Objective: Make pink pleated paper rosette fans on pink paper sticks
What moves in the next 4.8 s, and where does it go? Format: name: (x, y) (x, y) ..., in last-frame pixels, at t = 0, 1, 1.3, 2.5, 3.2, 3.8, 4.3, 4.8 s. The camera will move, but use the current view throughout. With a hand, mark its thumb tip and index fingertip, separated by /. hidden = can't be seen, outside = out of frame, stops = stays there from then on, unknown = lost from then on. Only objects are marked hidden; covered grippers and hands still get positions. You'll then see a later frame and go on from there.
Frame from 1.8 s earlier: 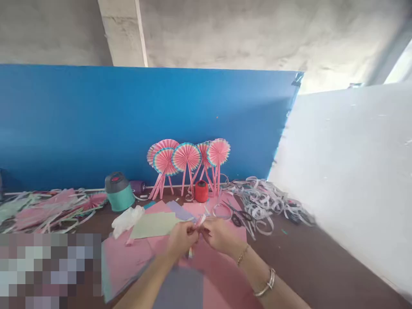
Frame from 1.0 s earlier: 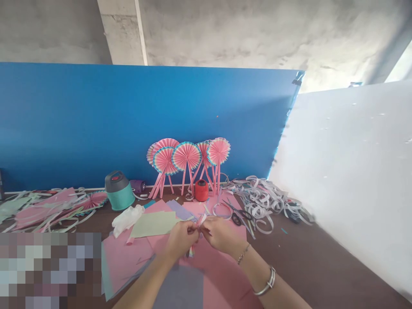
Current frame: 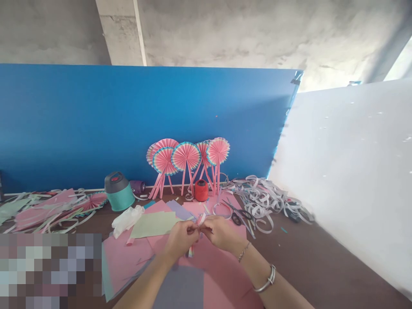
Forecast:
pink pleated paper rosette: (196, 227) (197, 228) (198, 227) (197, 218) (196, 219) (195, 222) (188, 216) (190, 220)
left hand: (195, 233)/(197, 240) (197, 233)/(195, 241) (198, 230)/(197, 238) (199, 221)/(198, 221) (199, 222)/(196, 226) (192, 216)/(197, 218) (188, 211)/(191, 214) (191, 216)/(189, 222)
right hand: (205, 230)/(204, 238) (205, 230)/(205, 236) (207, 230)/(204, 234) (197, 224)/(199, 228) (195, 226)/(201, 234) (194, 229)/(202, 234) (195, 231)/(193, 221) (210, 224)/(202, 222)

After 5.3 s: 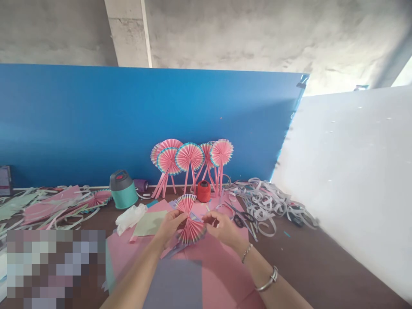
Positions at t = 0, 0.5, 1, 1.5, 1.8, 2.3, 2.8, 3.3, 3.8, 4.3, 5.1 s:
pink pleated paper rosette: (189, 217) (191, 228) (190, 232) (189, 229) (188, 229) (188, 231) (186, 222) (186, 220) (187, 215) stops
left hand: (190, 214)/(188, 220) (192, 223)/(190, 227) (191, 229)/(189, 232) stops
right hand: (209, 226)/(202, 223) (210, 219)/(204, 220) (207, 219)/(202, 220) (208, 219)/(203, 217) (208, 222)/(203, 220) (209, 218)/(205, 220) (209, 222)/(206, 225) (209, 219)/(207, 223) (209, 217)/(208, 222) (209, 216)/(208, 221) (209, 221)/(206, 223)

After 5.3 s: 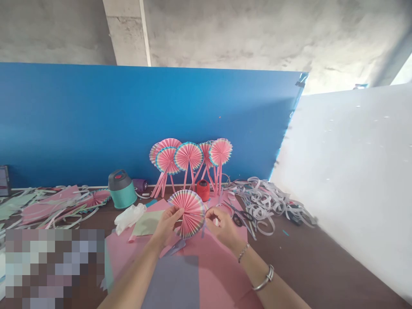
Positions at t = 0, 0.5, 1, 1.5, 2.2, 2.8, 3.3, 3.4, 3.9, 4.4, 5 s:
pink pleated paper rosette: (186, 212) (186, 213) (186, 213) (187, 214) (191, 218) (191, 217) (190, 218) (191, 219) (192, 220) (193, 222) (195, 223)
left hand: (184, 209)/(184, 213) (185, 210)/(185, 214) (185, 209)/(185, 214) (185, 210)/(185, 215) (192, 214)/(188, 219) (190, 213)/(188, 218) (191, 213)/(188, 219) (193, 214)/(189, 220) (193, 215)/(191, 221) (195, 217)/(194, 223) (198, 219)/(193, 226)

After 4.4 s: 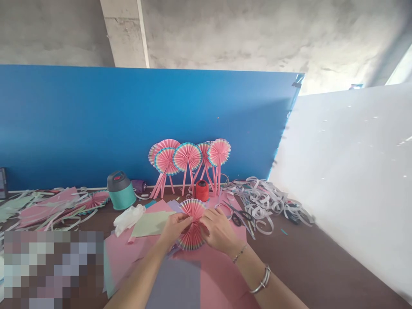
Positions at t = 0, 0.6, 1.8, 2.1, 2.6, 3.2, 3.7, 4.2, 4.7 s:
pink pleated paper rosette: (192, 222) (194, 224) (195, 226) (194, 226) (192, 224) (187, 218) (196, 208) (204, 215) (199, 207)
left hand: (195, 217)/(193, 223) (197, 220)/(193, 226) (196, 221)/(193, 229) (196, 222)/(193, 230) (193, 218)/(191, 226) (187, 211)/(187, 219) (184, 208)/(178, 203) (198, 207)/(202, 201) (191, 195)/(194, 196)
right hand: (204, 224)/(204, 229) (201, 224)/(203, 230) (201, 228)/(203, 233) (200, 227)/(203, 234) (204, 226)/(201, 228) (208, 221)/(203, 216) (214, 212)/(212, 205) (208, 203)/(206, 195) (206, 193)/(202, 188)

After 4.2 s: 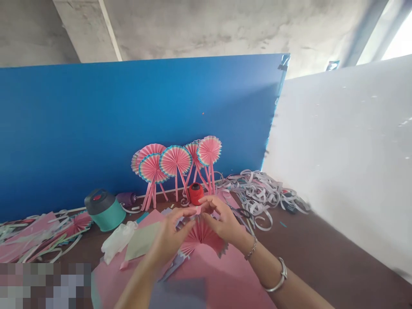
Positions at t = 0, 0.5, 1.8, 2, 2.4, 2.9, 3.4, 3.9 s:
pink pleated paper rosette: (200, 228) (194, 220) (192, 219) (190, 213) (186, 206) (183, 200) (183, 200) (186, 203)
left hand: (193, 219)/(197, 210) (184, 208)/(187, 206) (181, 201)/(181, 206) (176, 198)/(177, 202) (171, 196)/(172, 200) (167, 198)/(169, 200) (164, 197)/(166, 200) (169, 196)/(170, 197)
right hand: (204, 214)/(200, 204) (200, 203)/(194, 197) (201, 205)/(200, 197) (202, 202)/(201, 198) (201, 198)/(201, 199) (198, 208)/(199, 208) (196, 212)/(198, 215) (205, 206)/(207, 208)

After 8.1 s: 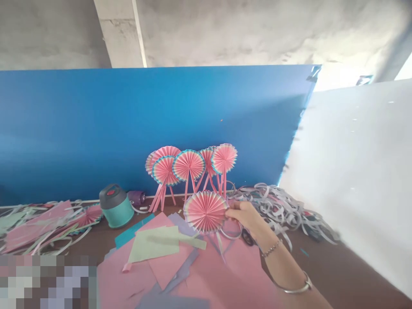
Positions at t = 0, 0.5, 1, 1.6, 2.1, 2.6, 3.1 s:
pink pleated paper rosette: (207, 212) (206, 215) (207, 209) (200, 214) (196, 219) stops
crumpled white tissue: hidden hidden (170, 235) (127, 236) stops
right hand: (229, 216)/(229, 218) (229, 216)/(228, 219) (228, 213)/(229, 216) (219, 219)/(221, 223) (216, 225)/(214, 225) (210, 219)/(207, 220) (206, 219)/(207, 219)

